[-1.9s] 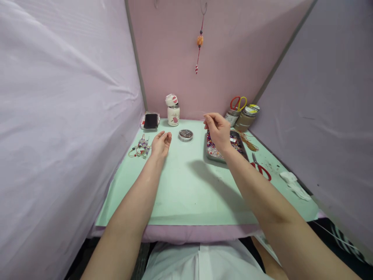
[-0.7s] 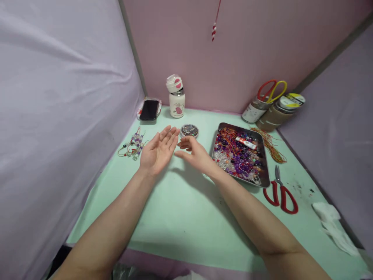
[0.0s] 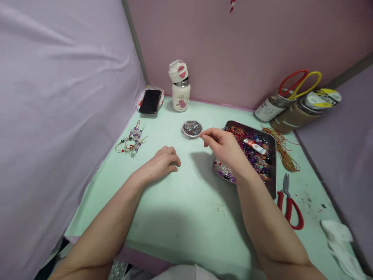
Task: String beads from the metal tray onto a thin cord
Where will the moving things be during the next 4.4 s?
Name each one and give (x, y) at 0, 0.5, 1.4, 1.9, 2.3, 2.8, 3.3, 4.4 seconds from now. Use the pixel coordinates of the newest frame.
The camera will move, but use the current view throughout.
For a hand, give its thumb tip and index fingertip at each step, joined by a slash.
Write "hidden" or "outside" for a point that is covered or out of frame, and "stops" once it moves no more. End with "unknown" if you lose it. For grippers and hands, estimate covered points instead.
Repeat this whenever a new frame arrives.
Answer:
thin clear cord: (199, 136) (208, 133) (211, 131) (210, 131) (193, 144) hidden hidden hidden
left hand: (178, 168)/(179, 168) (177, 168)/(177, 173) (170, 171)/(165, 174) (169, 170)/(166, 174) (171, 164)/(170, 167) (160, 135)/(160, 136) (163, 133)/(163, 133) (163, 119)/(165, 119)
right hand: (204, 137)/(200, 140) (212, 134)/(208, 135) (216, 133)/(211, 135) (217, 134)/(210, 134) (199, 148)/(194, 149) (181, 178)/(178, 179) (179, 180)/(174, 178) (181, 182)/(175, 177)

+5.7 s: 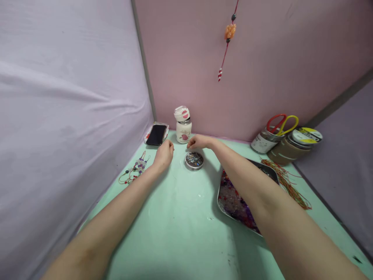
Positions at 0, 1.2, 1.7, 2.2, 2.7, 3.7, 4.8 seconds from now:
small round clear spool: (194, 160) (194, 160) (194, 160) (194, 160) (194, 160) (198, 162) (203, 171)
left hand: (171, 147)/(173, 147) (168, 152)/(171, 153) (173, 162)/(173, 158) (174, 194)/(180, 183) (175, 229)/(178, 204) (202, 177)/(202, 174) (198, 194)/(197, 195)
right hand: (191, 148)/(188, 148) (203, 146)/(202, 148) (224, 161)/(223, 164) (232, 199)/(229, 204) (219, 245)/(218, 253) (259, 248)/(254, 249) (272, 230)/(264, 224)

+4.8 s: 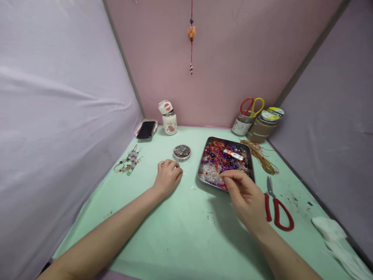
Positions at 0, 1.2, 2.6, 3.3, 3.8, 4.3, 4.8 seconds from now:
thin clear cord: hidden hidden hidden hidden (177, 177) (181, 179) (181, 185)
left hand: (181, 171)/(182, 174) (173, 164)/(177, 161) (188, 154)/(186, 151) (183, 174)/(186, 175) (179, 173)/(184, 172) (178, 176)/(183, 175) (181, 182)/(188, 183)
right hand: (228, 180)/(223, 177) (165, 223)/(159, 231) unknown

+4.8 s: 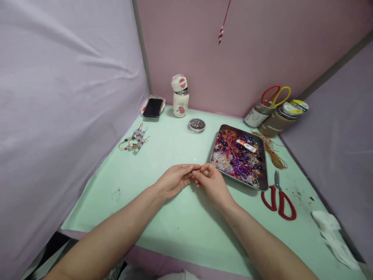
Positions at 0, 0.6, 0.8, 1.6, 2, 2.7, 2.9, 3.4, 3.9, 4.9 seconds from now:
red-handled scissors: (279, 197) (279, 197) (279, 197) (279, 197) (279, 197) (289, 198) (297, 188) (206, 170) (202, 167) (276, 193)
thin clear cord: (195, 170) (182, 159) (185, 157) (186, 159) (188, 160) (188, 159) (186, 158) (181, 155) (186, 159) (205, 160)
left hand: (196, 167)/(202, 169) (191, 161)/(193, 166) (189, 159)/(190, 164) (188, 159)/(187, 161) (188, 157)/(187, 160) (185, 157)/(186, 159) (184, 156)/(185, 158) (180, 153)/(179, 155) (185, 158)/(183, 160) (204, 160)/(204, 159)
right hand: (193, 171)/(202, 172) (183, 157)/(183, 159) (185, 153)/(186, 157) (184, 154)/(187, 157) (228, 163)/(225, 163) (283, 198)/(288, 198) (293, 190)/(289, 183) (200, 165)/(198, 168) (195, 166)/(196, 166) (277, 191)/(282, 194)

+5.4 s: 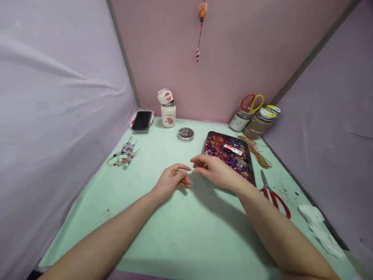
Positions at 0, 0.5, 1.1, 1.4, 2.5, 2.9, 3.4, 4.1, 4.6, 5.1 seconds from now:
left hand: (189, 172)/(189, 170) (188, 171)/(187, 171) (183, 167)/(186, 166) (187, 167)/(189, 170) (188, 171)/(188, 175) (188, 168)/(184, 171) (189, 171)/(185, 174) stops
right hand: (194, 170)/(189, 164) (191, 166)/(191, 170) (193, 163)/(193, 168) (190, 165)/(191, 170) (188, 168)/(190, 172) (200, 158)/(198, 162) (218, 158)/(214, 161) (215, 156)/(213, 159) stops

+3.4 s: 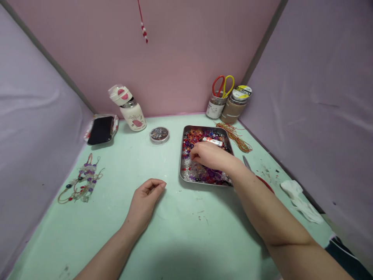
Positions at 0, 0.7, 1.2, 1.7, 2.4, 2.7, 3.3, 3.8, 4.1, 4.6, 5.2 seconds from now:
thin clear cord: (167, 184) (166, 185) (166, 185) (166, 186) (171, 190) (171, 193) stops
left hand: (166, 184)/(164, 186) (165, 184)/(165, 187) (164, 185)/(165, 187) (165, 185)/(165, 188) (167, 191)/(169, 193) (168, 193)/(169, 196) (167, 196)/(171, 199) stops
right hand: (198, 158)/(194, 162) (195, 155)/(193, 159) (194, 158)/(193, 162) (194, 156)/(192, 159) (176, 193)/(177, 190) stops

